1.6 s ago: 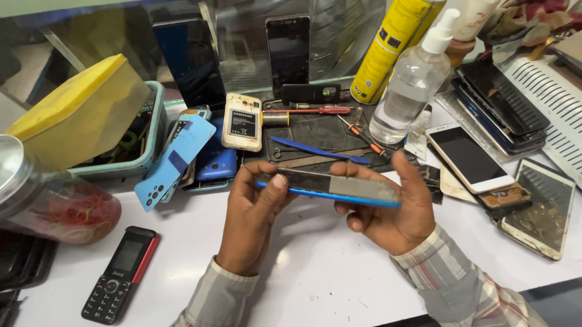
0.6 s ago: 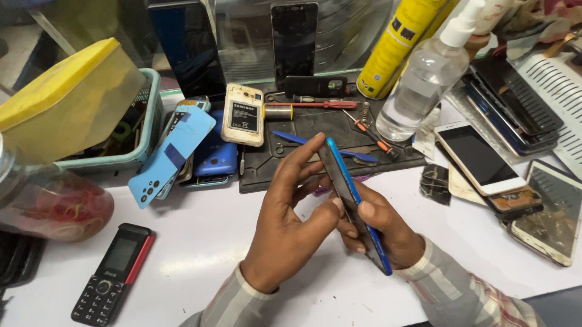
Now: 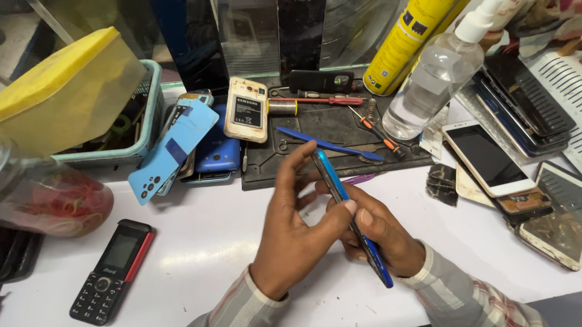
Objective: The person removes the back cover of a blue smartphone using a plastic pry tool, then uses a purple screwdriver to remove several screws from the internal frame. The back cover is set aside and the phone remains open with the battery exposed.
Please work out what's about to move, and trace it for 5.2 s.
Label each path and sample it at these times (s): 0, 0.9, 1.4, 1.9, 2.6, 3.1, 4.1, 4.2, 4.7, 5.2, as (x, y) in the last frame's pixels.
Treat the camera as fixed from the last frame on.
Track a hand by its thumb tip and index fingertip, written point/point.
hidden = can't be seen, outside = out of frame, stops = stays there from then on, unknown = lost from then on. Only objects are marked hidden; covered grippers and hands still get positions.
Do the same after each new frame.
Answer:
smartphone body: (350, 214) (329, 232) (332, 236) (333, 236) (340, 241) (329, 232) (334, 226) (336, 226) (340, 224) (330, 223)
blue phone back cover with white label: (356, 220) (357, 232) (357, 238) (357, 241) (364, 245) (358, 234) (355, 203) (356, 203) (359, 202) (358, 219)
left hand: (347, 208)/(311, 147) (355, 225)/(303, 163) (361, 244)/(322, 173) (361, 248)/(318, 169) (365, 257)/(324, 172) (355, 251)/(321, 169) (348, 252)/(325, 177) (346, 253)/(326, 179) (352, 251)/(331, 176) (324, 184)/(313, 180)
right hand: (366, 209)/(319, 189) (358, 197)/(348, 163) (367, 214)/(358, 158) (366, 217)/(353, 168) (383, 199)/(364, 184) (383, 203)/(363, 189) (374, 214)/(362, 217) (373, 216)/(362, 219) (371, 210)/(363, 219) (351, 242)/(335, 231)

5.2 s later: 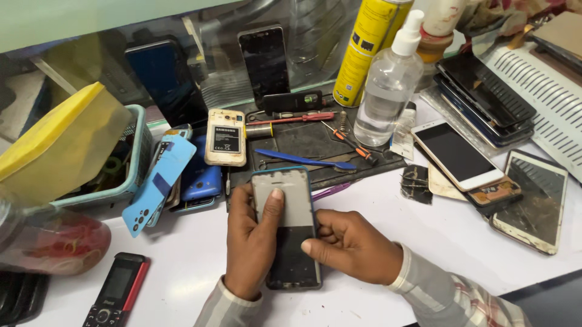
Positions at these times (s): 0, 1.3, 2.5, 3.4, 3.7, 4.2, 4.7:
smartphone body: (287, 229) (297, 239) (294, 237) (303, 220) (304, 222) (305, 218) (308, 213)
blue phone back cover with white label: (314, 223) (273, 257) (253, 247) (260, 217) (261, 217) (262, 215) (292, 239)
left hand: (275, 193)/(270, 189) (246, 233)/(265, 209) (250, 242)/(260, 210) (256, 237)/(256, 185) (258, 239)/(258, 186) (259, 236)/(262, 186) (265, 233)/(269, 192)
right hand: (307, 245)/(296, 236) (301, 258)/(287, 197) (313, 244)/(295, 192) (325, 241)/(313, 183) (325, 242)/(315, 185) (326, 243)/(317, 185) (320, 241)/(315, 183)

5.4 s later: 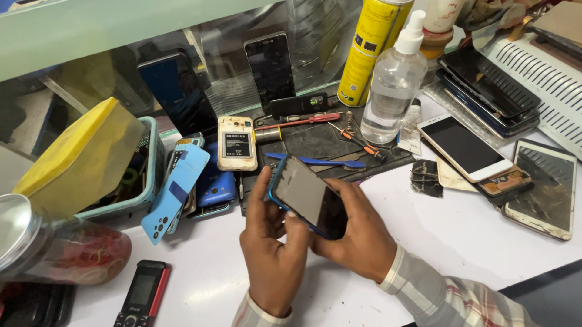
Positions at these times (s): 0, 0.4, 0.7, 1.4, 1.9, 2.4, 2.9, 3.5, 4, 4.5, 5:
smartphone body: (310, 198) (318, 217) (317, 218) (324, 209) (352, 177) (332, 201) (326, 205) (330, 206) (326, 208) (320, 206) (320, 202)
blue phone back cover with white label: (296, 216) (305, 229) (303, 234) (303, 217) (335, 183) (317, 206) (312, 211) (325, 209) (323, 213) (313, 212) (307, 210)
left hand: (293, 216)/(266, 168) (282, 209)/(266, 167) (284, 210)/(266, 167) (306, 222)/(270, 167) (318, 223)/(317, 188) (313, 222)/(313, 190) (311, 218)/(308, 194) (314, 217)/(303, 197) (316, 223)/(300, 201) (313, 225)/(299, 190) (302, 220)/(294, 180)
right hand: (306, 239)/(324, 181) (329, 209)/(317, 198) (332, 204)/(323, 197) (349, 196)/(336, 189) (374, 171)/(361, 168) (350, 186)/(334, 188) (344, 188)/(330, 188) (334, 193)/(319, 208) (330, 193)/(316, 209) (335, 187)/(318, 191) (337, 187)/(327, 184)

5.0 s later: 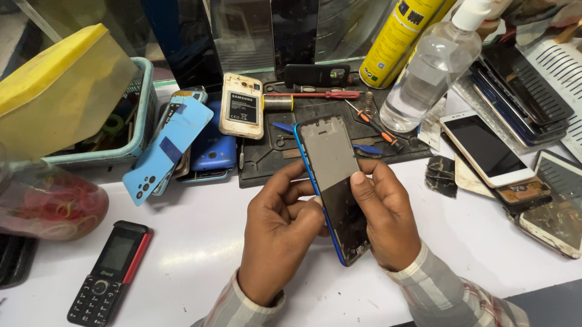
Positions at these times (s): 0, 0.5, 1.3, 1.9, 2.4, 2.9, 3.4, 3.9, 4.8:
smartphone body: (336, 188) (336, 186) (369, 191) (340, 212) (334, 206) (335, 206) (335, 208) (337, 211) (338, 214)
blue phone back cover with white label: (319, 195) (315, 194) (361, 182) (332, 219) (319, 216) (314, 212) (316, 212) (317, 216) (322, 231)
left hand: (315, 206)/(310, 159) (312, 194)/(320, 176) (351, 230)/(338, 211) (323, 215)/(300, 138) (314, 217)/(304, 149) (314, 216)/(302, 151) (314, 215)/(300, 153) (317, 216)/(304, 158) (304, 200)/(298, 170)
right hand: (358, 175)/(344, 169) (358, 177)/(348, 167) (393, 168)/(351, 171) (339, 235)/(325, 166) (321, 240)/(332, 160) (320, 240)/(331, 158) (323, 232)/(339, 159) (324, 231)/(336, 168) (325, 236)/(340, 172)

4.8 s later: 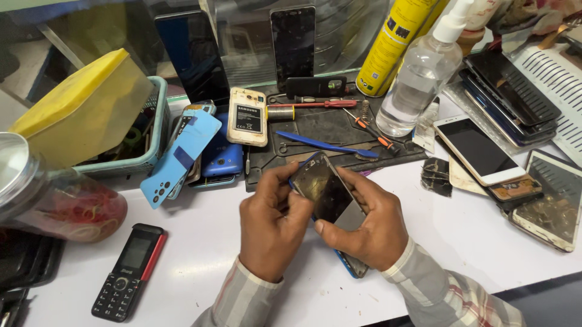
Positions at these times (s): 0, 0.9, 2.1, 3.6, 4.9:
smartphone body: (333, 207) (328, 217) (366, 189) (339, 206) (330, 213)
blue phone back cover with white label: (318, 223) (315, 231) (366, 196) (344, 206) (341, 215)
left hand: (301, 195)/(296, 168) (295, 191)/(297, 174) (319, 206)/(316, 187) (349, 159)/(363, 179) (331, 153)/(356, 182)
right hand: (322, 227)/(334, 170) (318, 240)/(325, 173) (415, 179)/(394, 164) (361, 142)/(363, 145) (367, 134)/(365, 159)

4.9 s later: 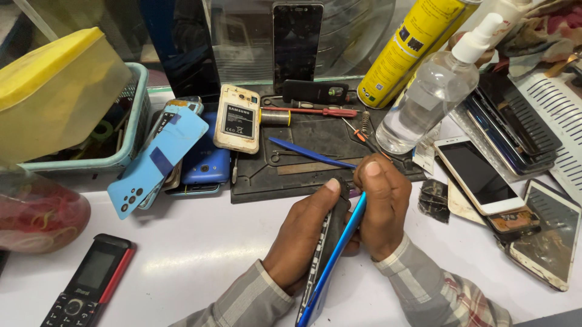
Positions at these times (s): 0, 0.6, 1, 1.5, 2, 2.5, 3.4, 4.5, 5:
smartphone body: (325, 250) (291, 210) (304, 202) (306, 209) (314, 210) (278, 198) (259, 194) (277, 218) (295, 251)
blue phone back cover with white label: (336, 253) (303, 216) (319, 217) (322, 222) (333, 225) (330, 214) (363, 174) (323, 173) (323, 173)
purple screwdriver: (353, 193) (353, 193) (353, 193) (353, 193) (353, 193) (353, 193) (353, 193) (353, 193) (336, 200)
left hand: (330, 183)/(354, 214) (274, 162)/(324, 174) (292, 185)/(318, 163) (293, 188)/(324, 165) (290, 188)/(321, 167) (231, 154)/(286, 145) (218, 155)/(244, 133) (241, 171)/(255, 158) (259, 225)/(279, 173)
right hand: (372, 167)/(366, 191) (346, 162)/(330, 187) (341, 180)/(315, 181) (350, 172)/(324, 174) (350, 179)/(327, 188) (353, 169)/(323, 172) (391, 148)/(368, 142) (352, 177)/(353, 175) (335, 209)/(334, 198)

